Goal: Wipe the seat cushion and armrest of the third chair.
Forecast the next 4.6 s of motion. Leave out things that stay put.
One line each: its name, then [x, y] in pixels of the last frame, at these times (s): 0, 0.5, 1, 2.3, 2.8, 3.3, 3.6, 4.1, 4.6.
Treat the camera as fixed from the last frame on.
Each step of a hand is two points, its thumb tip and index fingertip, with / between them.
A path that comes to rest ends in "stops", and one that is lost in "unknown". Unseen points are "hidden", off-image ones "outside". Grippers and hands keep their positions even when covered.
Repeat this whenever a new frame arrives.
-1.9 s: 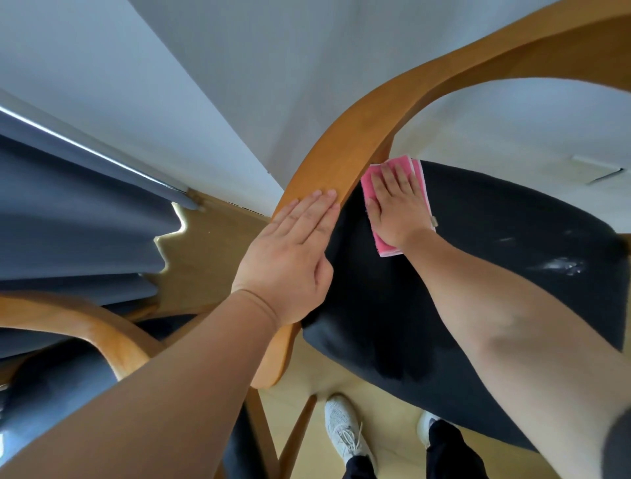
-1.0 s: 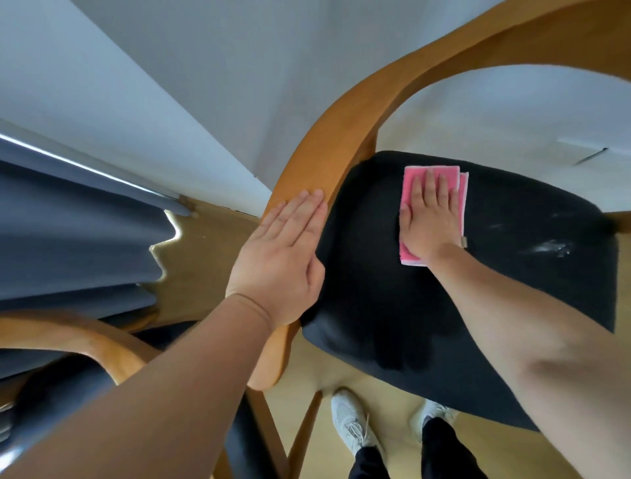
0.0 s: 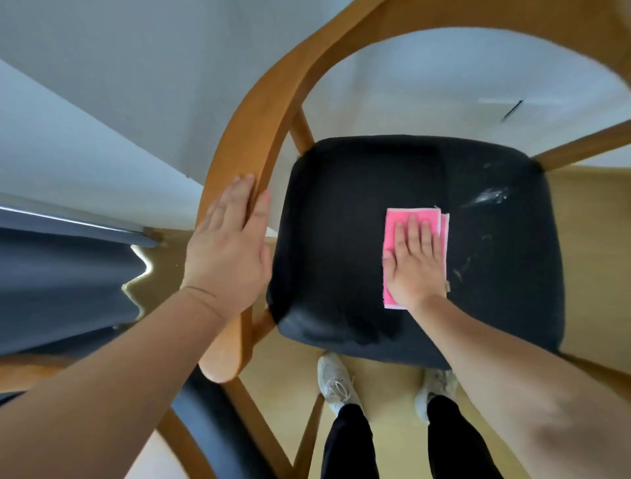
pink cleaning cloth: [415, 258] [412, 291] [442, 277] [486, 314] [489, 311] [505, 194] [502, 185] [529, 271] [530, 322]
left hand: [261, 232]/[261, 191] [330, 294]/[343, 254] [343, 289]/[353, 251] [353, 292]/[356, 253] [401, 302]/[415, 270] [401, 302]/[415, 269] [401, 303]/[415, 270] [399, 305]/[415, 270] [361, 367]/[373, 334]
right hand: [392, 249]/[406, 220] [387, 282]/[400, 254] [420, 269]/[429, 242] [465, 298]/[477, 274] [468, 290]/[479, 266] [488, 170]/[505, 148] [490, 163]/[502, 142] [530, 254]/[556, 237] [525, 305]/[549, 287]

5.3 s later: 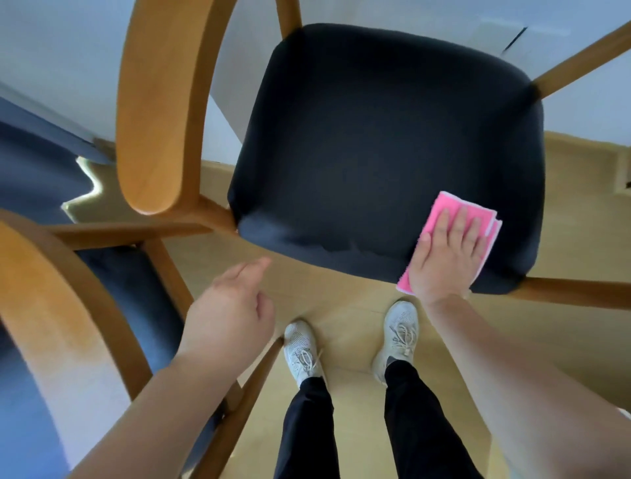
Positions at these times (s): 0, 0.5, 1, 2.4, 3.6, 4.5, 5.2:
pink cleaning cloth: [449, 245] [294, 225] [278, 219] hidden [135, 154] [185, 5] outside
left hand: [255, 294]/[265, 257] [137, 289]/[164, 259] [120, 285]/[157, 250] unknown
right hand: [428, 235]/[448, 214] [260, 226]/[272, 190] [273, 251]/[253, 200] unknown

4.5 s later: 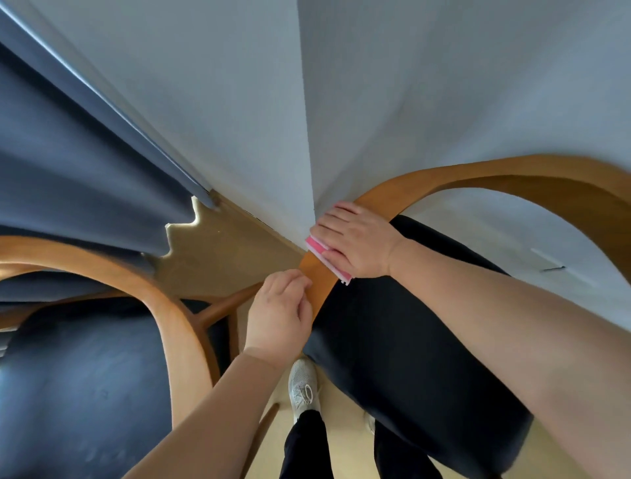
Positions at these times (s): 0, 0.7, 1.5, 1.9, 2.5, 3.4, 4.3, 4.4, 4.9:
pink cleaning cloth: [337, 251] [374, 212] [414, 190] [423, 182] [506, 171] [577, 175] outside outside outside
left hand: [302, 293]/[308, 285] [345, 263]/[345, 240] [352, 258]/[350, 242] [385, 234]/[389, 194] [385, 235]/[392, 194] [425, 224]/[431, 181] [521, 218]/[558, 160] [526, 219]/[558, 161] [590, 237]/outside
right hand: [324, 248]/[322, 232] [366, 204]/[365, 190] [408, 195]/[408, 166] [415, 200]/[415, 161] [504, 178]/[508, 148] [566, 189]/[589, 148] [629, 247]/outside outside outside

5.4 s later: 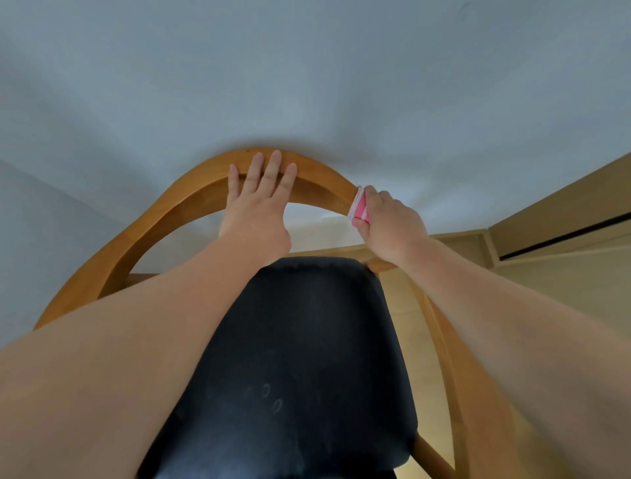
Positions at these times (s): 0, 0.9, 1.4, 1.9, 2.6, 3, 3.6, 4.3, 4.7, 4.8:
pink cleaning cloth: [363, 206] [431, 284] [432, 284] [468, 380] [481, 431] outside [399, 464] [219, 287] [178, 223] [186, 214]
left hand: [276, 220]/[290, 155] [278, 225]/[289, 159] [376, 292]/[421, 251] [385, 302]/[426, 255] [405, 382]/[466, 348] [400, 407]/[452, 354] [201, 446]/[231, 362] [86, 380]/[65, 316] [106, 353]/[68, 302] [109, 354]/[70, 303]
right hand: [355, 214]/[366, 189] [417, 294]/[442, 251] [418, 297]/[445, 254] [448, 390]/[491, 350] [456, 449]/[509, 410] outside/[524, 472] outside/[401, 436] [252, 296]/[206, 296] [199, 239]/[166, 242] [209, 231]/[170, 233]

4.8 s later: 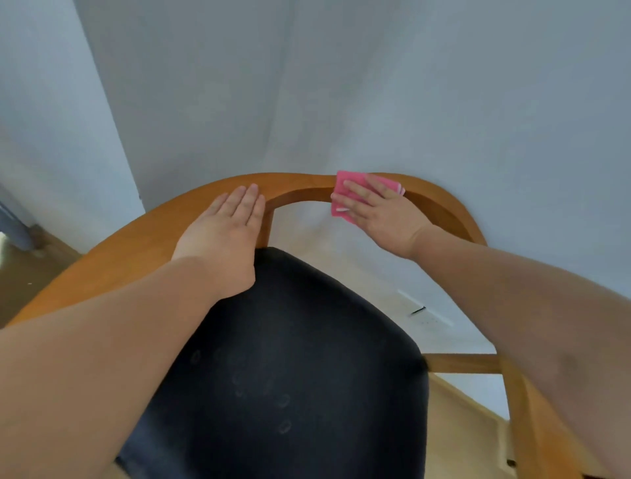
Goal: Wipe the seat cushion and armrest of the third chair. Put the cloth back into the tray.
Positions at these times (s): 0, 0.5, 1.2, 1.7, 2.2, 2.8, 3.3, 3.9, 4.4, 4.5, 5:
pink cleaning cloth: [364, 198] [439, 243] [477, 289] [376, 208] [345, 189] hidden hidden hidden hidden hidden hidden
right hand: [366, 222]/[337, 202] [432, 266]/[414, 238] [461, 313]/[447, 280] [374, 230]/[350, 204] [371, 203]/[326, 173] unknown

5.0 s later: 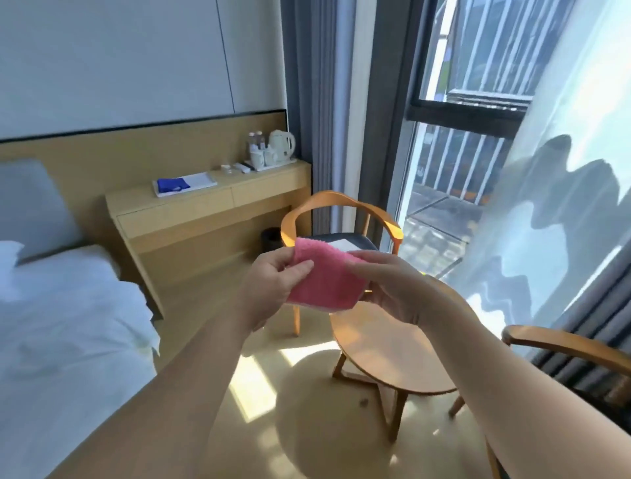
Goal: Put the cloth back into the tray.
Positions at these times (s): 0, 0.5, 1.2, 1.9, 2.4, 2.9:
pink cleaning cloth: [325, 276] [273, 218] [200, 184] [193, 167] [198, 163] [193, 172]
left hand: [316, 260]/[324, 256] [262, 204]/[268, 205] [192, 186]/[179, 174] [188, 173]/[184, 160] [193, 167]/[190, 158] [186, 174]/[188, 170]
right hand: [339, 266]/[332, 264] [286, 218]/[280, 209] [209, 177]/[214, 176] [204, 171]/[199, 163] [208, 164]/[202, 159] [200, 173]/[200, 172]

